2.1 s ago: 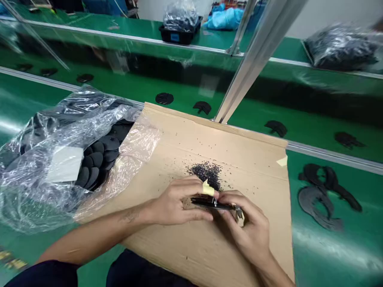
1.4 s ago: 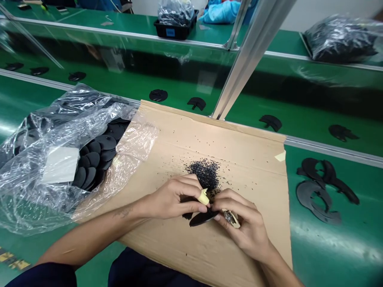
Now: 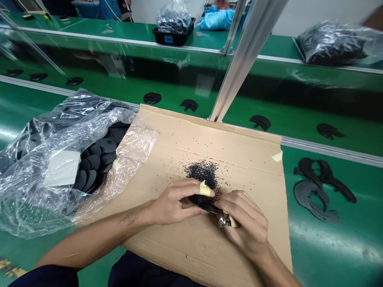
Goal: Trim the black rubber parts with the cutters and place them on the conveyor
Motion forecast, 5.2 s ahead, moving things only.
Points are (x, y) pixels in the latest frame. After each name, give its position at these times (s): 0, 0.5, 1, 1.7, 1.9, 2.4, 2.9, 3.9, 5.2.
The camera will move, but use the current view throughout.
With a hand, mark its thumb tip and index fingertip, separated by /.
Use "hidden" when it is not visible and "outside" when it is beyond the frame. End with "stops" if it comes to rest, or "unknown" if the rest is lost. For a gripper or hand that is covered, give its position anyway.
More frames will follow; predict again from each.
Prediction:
yellow-handled cutters: (227, 221) (234, 211) (235, 214) (223, 203) (222, 204) (222, 205) (221, 204) (219, 219) (224, 205)
black rubber part: (206, 205) (204, 198) (206, 198) (202, 202) (202, 202) (201, 202) (200, 201) (203, 196) (211, 209)
left hand: (209, 208)/(216, 197) (206, 204)/(213, 194) (207, 205)/(210, 188) (205, 202)/(211, 196) (205, 202)/(209, 196) (208, 204)/(210, 198) (209, 205)/(211, 197) (193, 188)/(206, 187) (204, 204)/(217, 197)
right hand: (219, 207)/(212, 206) (220, 202)/(217, 200) (219, 203)/(216, 201) (219, 198)/(213, 190) (220, 197)/(213, 190) (221, 195)/(215, 189) (225, 196)/(216, 194) (221, 201)/(212, 202) (225, 194)/(216, 190)

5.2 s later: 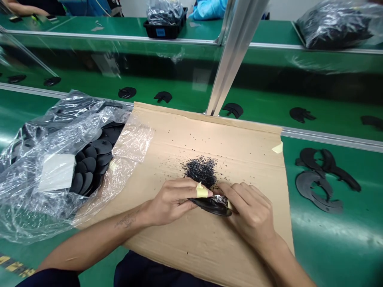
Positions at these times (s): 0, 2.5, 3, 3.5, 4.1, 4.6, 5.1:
yellow-handled cutters: (224, 201) hidden hidden hidden (238, 190) (240, 188) (235, 191)
black rubber part: (209, 206) (174, 93) stops
black rubber part: (163, 96) (163, 94) (202, 165) (207, 181) (216, 207) (219, 197) (210, 193)
black oval disc: hidden hidden hidden hidden (192, 183) (200, 180) (199, 184)
left hand: (203, 200)/(215, 193) (167, 93)/(163, 88) (185, 155)/(188, 154) (109, 141)/(118, 142) (190, 180)/(183, 172) (197, 168)/(199, 172) (200, 181)/(197, 180)

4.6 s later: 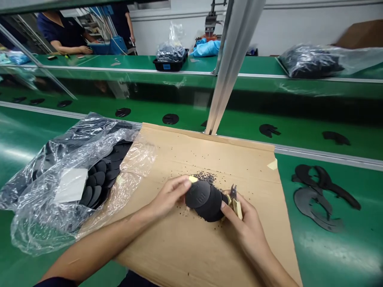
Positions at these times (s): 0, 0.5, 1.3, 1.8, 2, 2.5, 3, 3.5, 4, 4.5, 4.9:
yellow-handled cutters: (235, 203) (231, 205) (229, 216) (228, 222) (225, 224) (224, 226) (230, 226) (221, 228) (227, 231) (219, 213) (218, 214)
black rubber part: (211, 206) (206, 207) (205, 210) (204, 212) (203, 214) (202, 216) (196, 215) (195, 230) (196, 209) stops
black oval disc: (198, 194) (197, 198) (199, 208) (198, 211) (198, 214) (197, 215) (191, 215) (180, 231) (191, 208) stops
left hand: (195, 183)/(198, 187) (198, 195)/(195, 194) (203, 208)/(208, 193) (205, 214)/(211, 201) (204, 218)/(212, 203) (205, 221)/(210, 207) (203, 223)/(212, 205) (201, 221)/(202, 221) (206, 216)/(209, 204) (201, 213)/(206, 204) (203, 215)/(206, 207)
right hand: (219, 196)/(217, 193) (213, 200)/(213, 197) (212, 207)/(213, 206) (213, 211)/(209, 208) (214, 215)/(207, 211) (211, 216)/(205, 213) (215, 216)/(209, 213) (211, 220)/(203, 218) (217, 215)/(210, 207) (219, 206)/(212, 201) (217, 206)/(212, 204)

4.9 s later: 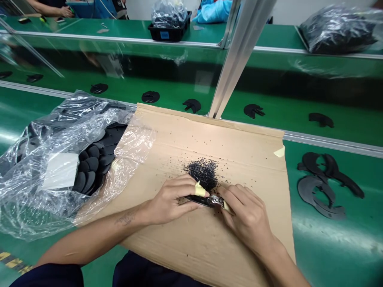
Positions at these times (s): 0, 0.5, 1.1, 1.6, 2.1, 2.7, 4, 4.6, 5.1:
yellow-handled cutters: (221, 203) (222, 197) (225, 205) (239, 203) (222, 203) (222, 203) (228, 192) (243, 198) hidden
black rubber part: (198, 200) (195, 199) (204, 195) (204, 196) (207, 204) (206, 205) (203, 191) (206, 187) (212, 171)
black oval disc: (193, 199) (191, 200) (199, 195) (198, 194) (201, 201) (201, 202) (198, 190) (201, 188) (211, 175)
left hand: (205, 204)/(209, 196) (204, 202)/(211, 194) (202, 196)/(204, 188) (194, 191)/(207, 187) (200, 200)/(212, 192) (201, 203)/(210, 195) (199, 189)/(198, 188) (209, 188)/(207, 186) (209, 163)/(209, 164)
right hand: (220, 194)/(214, 192) (226, 190)/(218, 190) (218, 197)/(212, 193) (225, 194)/(220, 190) (224, 192)/(215, 189) (221, 190)/(216, 189) (233, 188)/(223, 181) (226, 190)/(224, 185) unknown

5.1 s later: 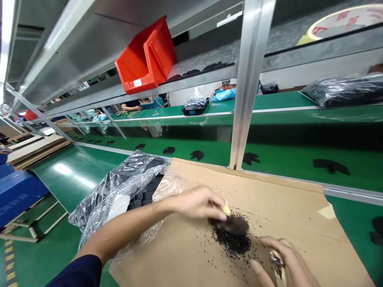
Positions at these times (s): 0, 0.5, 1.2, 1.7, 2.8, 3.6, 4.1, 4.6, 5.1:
yellow-handled cutters: hidden hidden (274, 276) (259, 273) (264, 269) (265, 264) (264, 269) (264, 272) (262, 285)
black rubber part: (231, 225) (221, 157) (187, 164) stops
black rubber part: (197, 155) (198, 156) (199, 158) (223, 253) (233, 249) (234, 254) (231, 250) (229, 249) (224, 253)
black oval disc: (225, 223) (217, 157) (202, 159) stops
black oval disc: hidden hidden hidden hidden (147, 188) (224, 243) (223, 243) (222, 246) (221, 257)
left hand: (227, 216)/(228, 218) (214, 154)/(215, 155) (199, 157)/(202, 158) (177, 205)/(181, 210) (144, 183)/(153, 181) (221, 241)/(221, 227) (223, 242)/(216, 231) (225, 243)/(225, 245) (231, 264)/(232, 245)

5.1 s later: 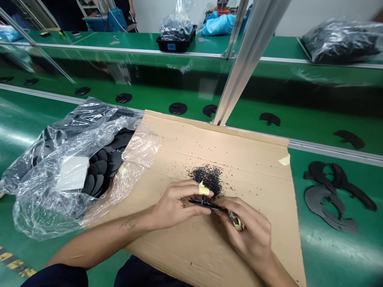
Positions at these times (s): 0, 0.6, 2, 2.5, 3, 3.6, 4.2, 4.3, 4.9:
yellow-handled cutters: (236, 221) (233, 223) (237, 216) (226, 226) (235, 219) (249, 207) (249, 198) (252, 197) (220, 200)
black rubber part: (209, 206) (207, 210) (211, 215) (198, 231) (205, 212) (207, 217) (208, 214) (202, 204) (201, 194)
black oval disc: (202, 204) (201, 209) (203, 219) (190, 232) (198, 212) (199, 210) (199, 209) (195, 203) (195, 191)
left hand: (212, 209)/(214, 193) (211, 213)/(219, 201) (208, 214)/(214, 208) (205, 223)/(207, 224) (214, 222)/(214, 202) (213, 216)/(216, 209) (212, 216)/(216, 204) (211, 210)/(214, 196) (199, 197)/(206, 186)
right hand: (221, 208)/(214, 205) (220, 211)/(213, 208) (218, 207)/(214, 202) (211, 221)/(206, 221) (219, 210)/(216, 208) (267, 196)/(225, 185) (246, 216)/(223, 182) (245, 212)/(233, 180) (221, 207)/(221, 187)

